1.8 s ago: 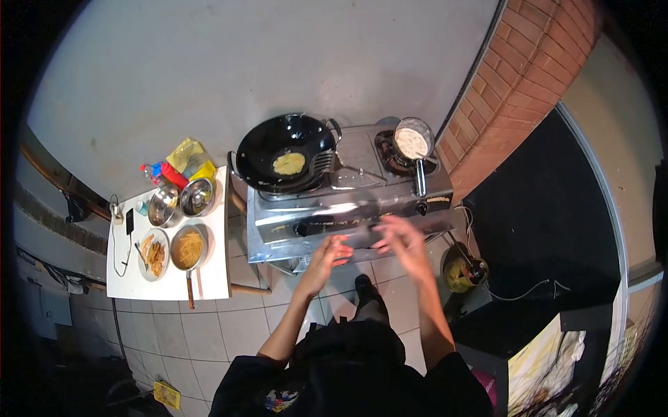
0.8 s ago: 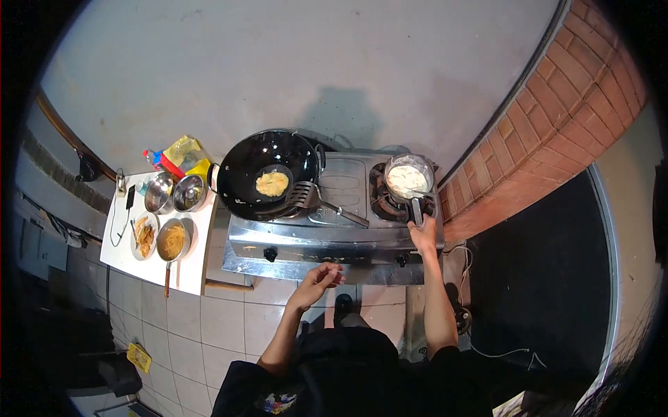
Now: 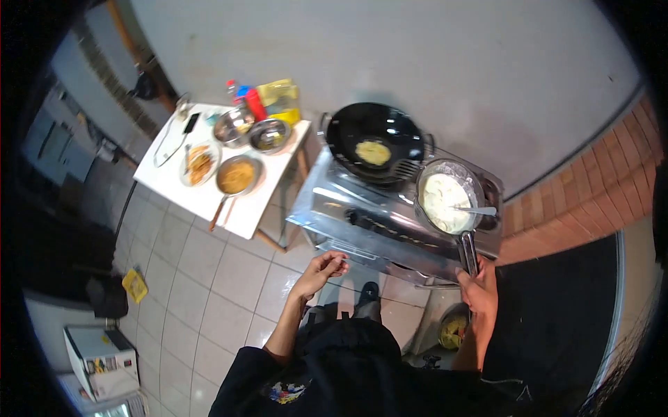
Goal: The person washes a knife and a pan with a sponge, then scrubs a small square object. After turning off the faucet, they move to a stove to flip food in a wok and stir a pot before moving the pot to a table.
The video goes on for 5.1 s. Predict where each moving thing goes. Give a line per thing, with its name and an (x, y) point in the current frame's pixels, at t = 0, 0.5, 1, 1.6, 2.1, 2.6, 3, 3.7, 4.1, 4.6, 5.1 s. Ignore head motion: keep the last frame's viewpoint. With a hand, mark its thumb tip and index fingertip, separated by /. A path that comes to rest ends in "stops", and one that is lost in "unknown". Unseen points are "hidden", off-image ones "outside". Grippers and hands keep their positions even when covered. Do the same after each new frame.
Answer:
small saucepan with white sauce: (450, 198) (230, 196) (159, 179) (161, 173) stops
wooden-handled pot of potato strips: (238, 176) (238, 176) (238, 176) (238, 176) (238, 176) (251, 181) (252, 185) (322, 243) (430, 259) (494, 219) (487, 192)
left hand: (339, 258)/(346, 259) (223, 271)/(234, 270) (171, 233)/(177, 231) (155, 211)/(163, 211) (171, 199)/(178, 207) (183, 216)/(189, 220) (198, 223)/(205, 227) (285, 272)/(292, 274) (381, 283)/(386, 286) (446, 251)/(448, 255) (456, 233)/(456, 235)
right hand: (458, 271)/(466, 259) (272, 248)/(273, 242) (181, 204)/(183, 203) (170, 196)/(174, 195) (198, 201)/(204, 195) (231, 214)/(233, 222) (243, 225)/(250, 229) (305, 301)/(312, 305) (402, 319)/(401, 329) (479, 269)/(480, 275) (483, 238)/(483, 244)

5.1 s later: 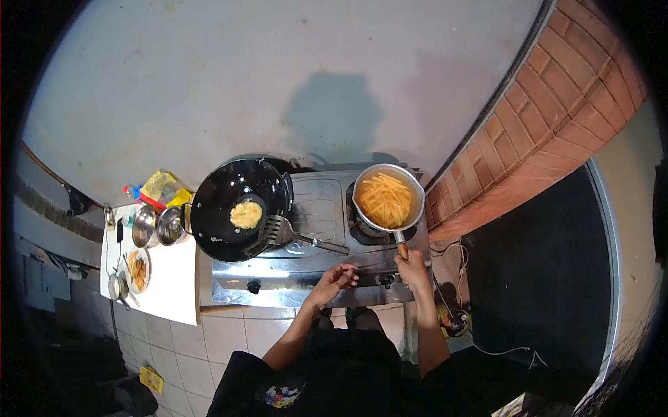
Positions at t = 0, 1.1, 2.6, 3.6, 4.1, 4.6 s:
slotted metal spatula: (293, 236) (293, 236) (245, 197) (234, 199) (222, 197) (204, 219)
yellow fritter: (246, 215) (246, 215) (246, 215) (223, 212) (213, 209) (203, 207)
left hand: (351, 272)/(356, 271) (338, 274)/(343, 272) (176, 218)/(178, 215) stops
right hand: (397, 257)/(399, 263) (361, 260)/(363, 254) (247, 179)/(255, 182) (238, 180)/(245, 183) (233, 181)/(238, 185) (216, 204)/(219, 203)

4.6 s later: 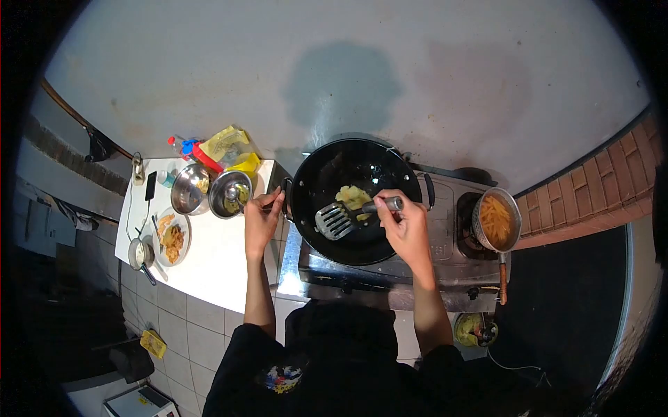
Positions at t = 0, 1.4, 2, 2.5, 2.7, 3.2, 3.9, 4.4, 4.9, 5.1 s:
slotted metal spatula: (350, 215) (354, 212) (346, 218) (324, 222) (304, 207) (283, 199) (315, 218) (325, 219) (317, 221) (293, 227)
large steel bowl with fried pieces: (192, 189) (192, 189) (192, 189) (192, 189) (192, 189) (190, 191) (211, 262) (262, 273) (261, 260) (261, 258)
left hand: (283, 196)/(280, 189) (282, 210)/(274, 194) (260, 279)/(253, 267) (210, 251)/(215, 252) (196, 224)/(203, 229) (196, 207)/(198, 203) (205, 290)/(205, 281) (248, 299)/(245, 284) (246, 283)/(233, 265) (247, 282)/(233, 263)
right hand: (379, 202)/(381, 200) (353, 203)/(356, 195) (348, 178)/(358, 183) (334, 184)/(342, 186) (321, 189)/(329, 189) (310, 196)/(319, 193) (324, 192)/(335, 195) (317, 174)/(334, 183) (302, 180)/(318, 186) (275, 199)/(290, 198)

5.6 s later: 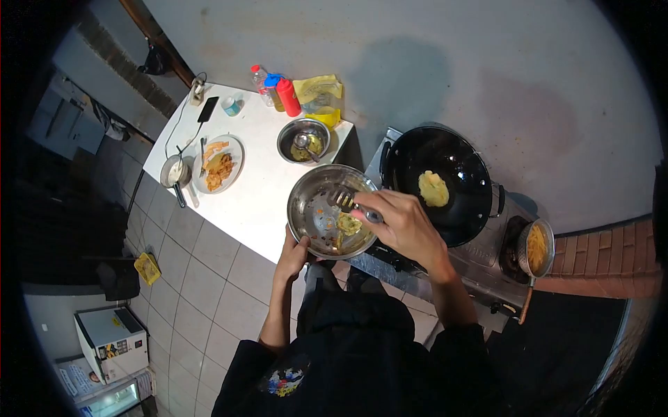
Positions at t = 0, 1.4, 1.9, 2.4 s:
slotted metal spatula: (350, 202) (480, 212) (480, 231) (472, 236)
large steel bowl with fried pieces: (334, 212) (344, 216) (339, 217) (343, 230)
left hand: (305, 237)/(299, 217) (312, 238)/(315, 227) (308, 244)/(308, 229) (312, 255)/(310, 240)
right hand: (362, 212)/(365, 198) (528, 249)/(520, 241) (506, 267)/(505, 259) (486, 273)/(493, 266)

